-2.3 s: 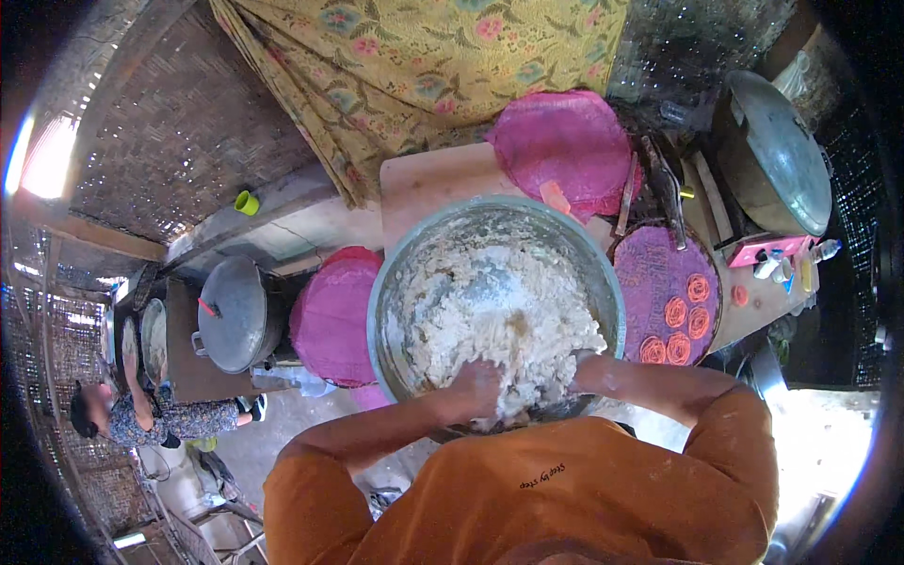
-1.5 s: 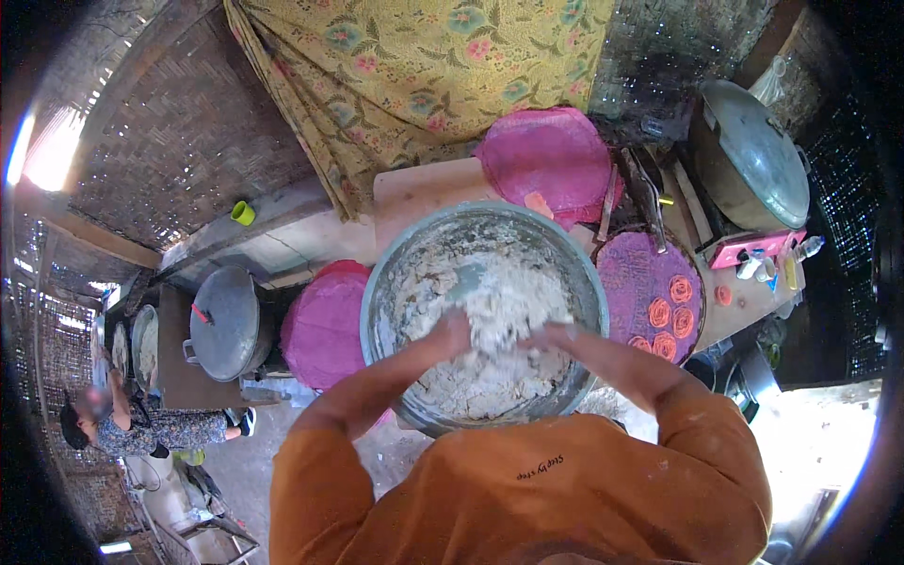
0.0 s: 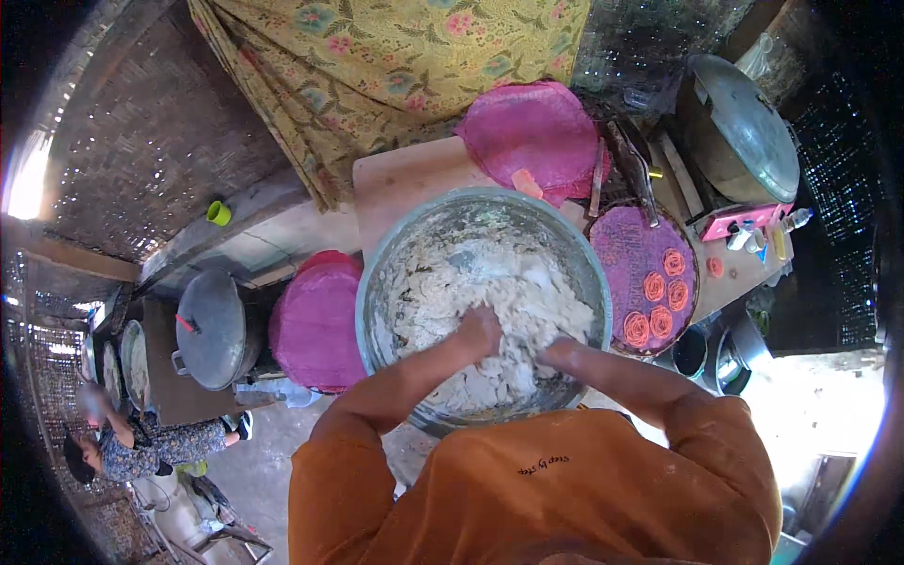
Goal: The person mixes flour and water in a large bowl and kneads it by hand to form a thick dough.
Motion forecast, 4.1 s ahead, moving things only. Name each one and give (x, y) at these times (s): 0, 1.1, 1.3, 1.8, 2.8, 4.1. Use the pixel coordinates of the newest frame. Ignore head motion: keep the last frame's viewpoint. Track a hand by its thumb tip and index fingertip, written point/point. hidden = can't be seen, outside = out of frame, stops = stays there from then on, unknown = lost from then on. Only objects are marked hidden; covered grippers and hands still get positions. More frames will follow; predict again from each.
white flour dough: (494, 322) (479, 278) (482, 283) (482, 291) stops
left hand: (489, 344)/(485, 337) (457, 260)/(453, 246) (459, 249)/(454, 241) (461, 310)/(451, 302) (458, 281)/(445, 275) (460, 372)/(451, 361)
right hand: (534, 363)/(536, 356) (514, 303)/(516, 293) (478, 252)/(480, 246) (500, 297)/(497, 286) (485, 266)/(478, 252) (523, 366)/(517, 350)

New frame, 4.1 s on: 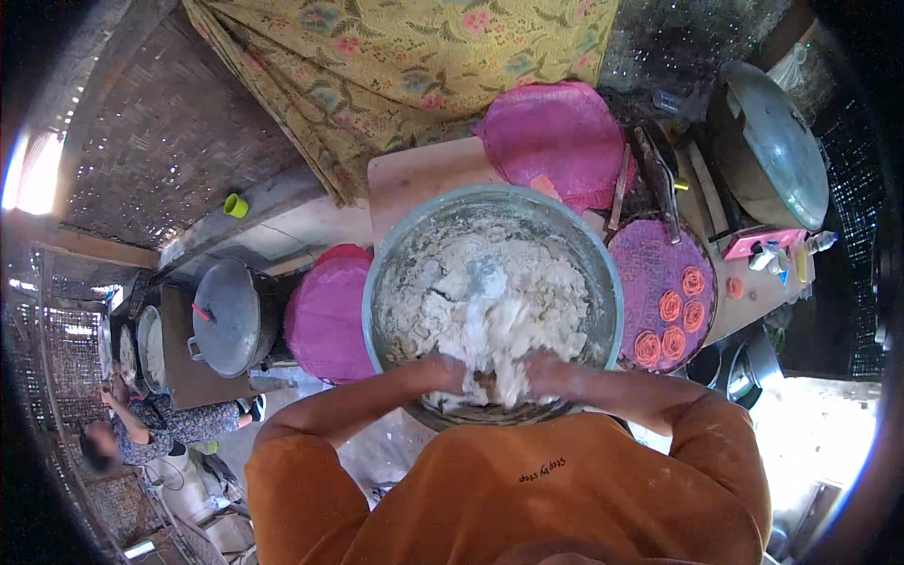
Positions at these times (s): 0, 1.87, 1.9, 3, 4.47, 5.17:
white flour dough: (489, 311) (477, 279) (475, 279) (489, 306) (487, 305) (485, 322)
left hand: (464, 386)/(457, 373) (478, 359)/(461, 346) (476, 358)/(460, 344) (464, 247)/(454, 243) (460, 279)/(452, 273) (465, 311)/(459, 308)
right hand: (527, 383)/(523, 366) (493, 230)/(502, 209) (491, 230)/(499, 210) (508, 269)/(505, 242) (507, 288)/(515, 258) (501, 325)/(502, 304)

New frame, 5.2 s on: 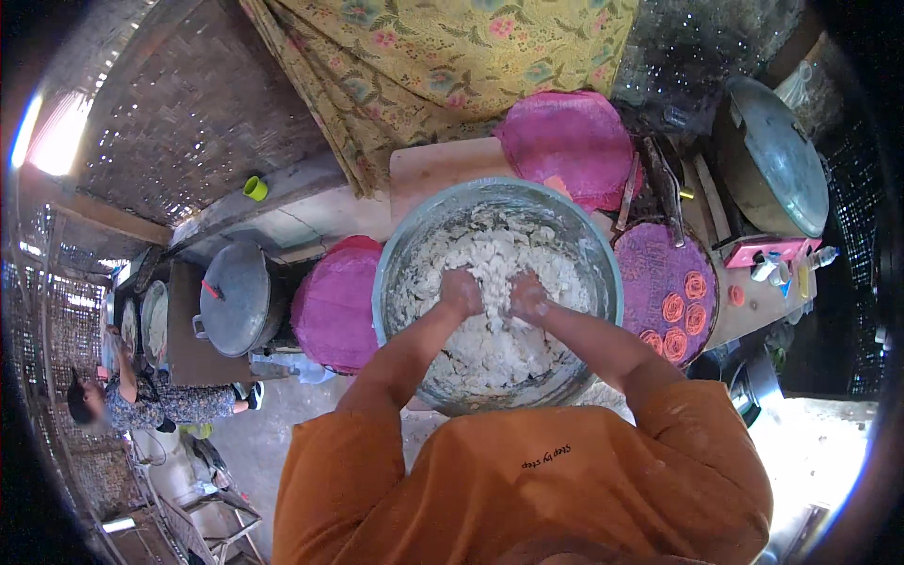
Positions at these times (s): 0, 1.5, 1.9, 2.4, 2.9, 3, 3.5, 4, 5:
white flour dough: (494, 308) (501, 311) (499, 328) (504, 316) (507, 306) (498, 314) (493, 307) (500, 305) (480, 309)
left hand: (476, 296)/(471, 293) (489, 277)/(490, 278) (477, 363)/(479, 350) (499, 315)/(495, 312) (485, 329)/(485, 316) (455, 372)/(453, 358) (467, 288)/(464, 284) (466, 324)/(455, 306) (471, 372)/(469, 356)
right hand: (509, 312)/(511, 293) (513, 278)/(510, 249) (561, 383)/(546, 347) (528, 303)/(532, 304) (528, 340)/(525, 326) (522, 382)/(515, 367) (498, 290)/(498, 281) (527, 314)/(516, 295) (443, 304)/(435, 280)

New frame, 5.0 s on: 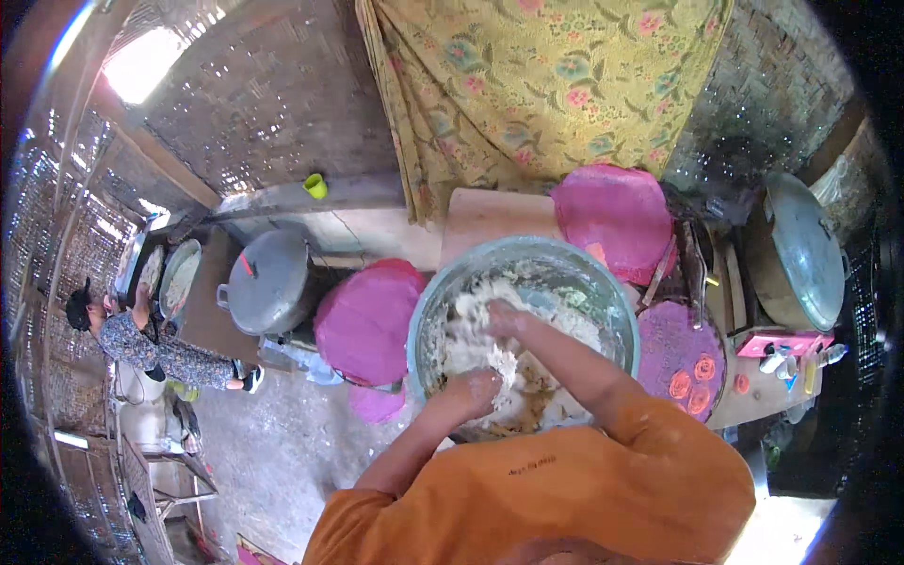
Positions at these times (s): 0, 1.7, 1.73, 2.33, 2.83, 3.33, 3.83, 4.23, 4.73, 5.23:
white flour dough: (508, 350) (524, 364) (523, 365) (528, 352) (514, 362) (522, 357) (522, 361) (509, 326) (511, 353) (528, 355)
left hand: (487, 405)/(489, 389) (527, 390)/(519, 376) (525, 384)/(517, 368) (488, 363)/(484, 354) (478, 361)/(475, 357) (486, 332)/(484, 329) (481, 365)/(482, 359) (516, 394)/(515, 389) (483, 329)/(479, 312) (504, 319)/(503, 303)
right hand: (475, 339)/(472, 316) (553, 363)/(555, 358) (552, 357)/(555, 350) (531, 391)/(533, 363) (502, 379)/(506, 373) (522, 388)/(518, 377) (559, 339)/(561, 341) (515, 284)/(531, 279) (506, 358)/(513, 334) (558, 361)/(554, 336)

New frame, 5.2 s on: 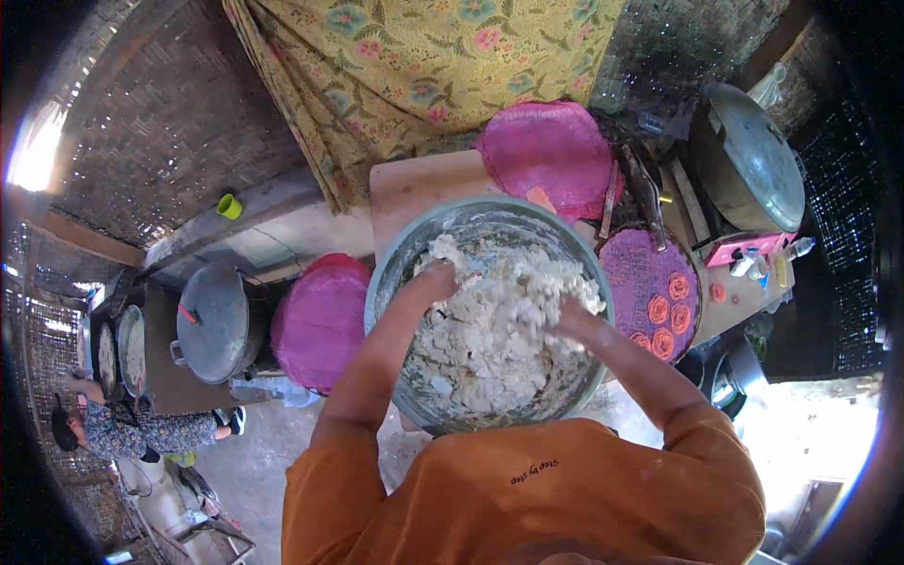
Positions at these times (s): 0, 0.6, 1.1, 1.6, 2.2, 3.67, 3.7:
left hand: (460, 290)/(453, 273) (463, 285)/(466, 280) (489, 378)/(486, 372) (478, 284)/(471, 277) (461, 378)/(458, 374) (465, 324)/(459, 303) (468, 321)/(460, 297)
right hand: (531, 322)/(520, 297) (491, 298)/(500, 273) (561, 365)/(558, 351) (500, 272)/(503, 265) (523, 381)/(521, 378) (546, 332)/(540, 312) (548, 327)/(544, 307)

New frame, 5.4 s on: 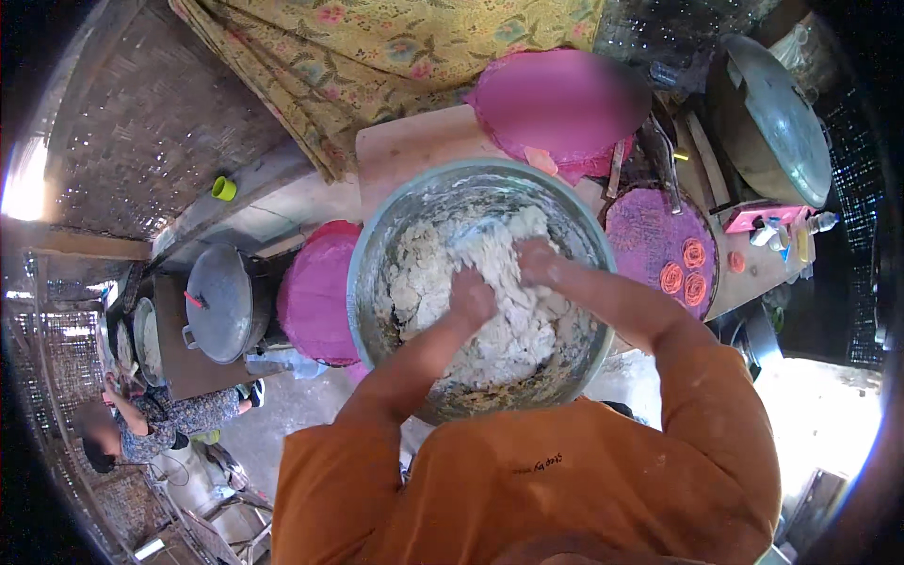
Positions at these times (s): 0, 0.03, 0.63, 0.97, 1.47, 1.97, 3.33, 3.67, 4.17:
white flour dough: (487, 297) (486, 296) (485, 301) (476, 314) (484, 294) (476, 298) (468, 289) (472, 305) (471, 305)
left hand: (487, 303)/(482, 298) (486, 294)/(480, 290) (453, 322)/(456, 312) (448, 329)/(443, 328) (450, 300)/(449, 300) (447, 295)/(446, 295) (428, 311)/(427, 309) (428, 301)/(414, 289) (412, 271)/(392, 260)
right hand: (525, 286)/(521, 266) (521, 278)/(518, 257) (514, 340)/(508, 307) (489, 347)/(484, 327) (511, 330)/(503, 318) (498, 268)/(498, 261) (492, 293)/(490, 290) (497, 293)/(494, 281) (490, 285)/(493, 265)

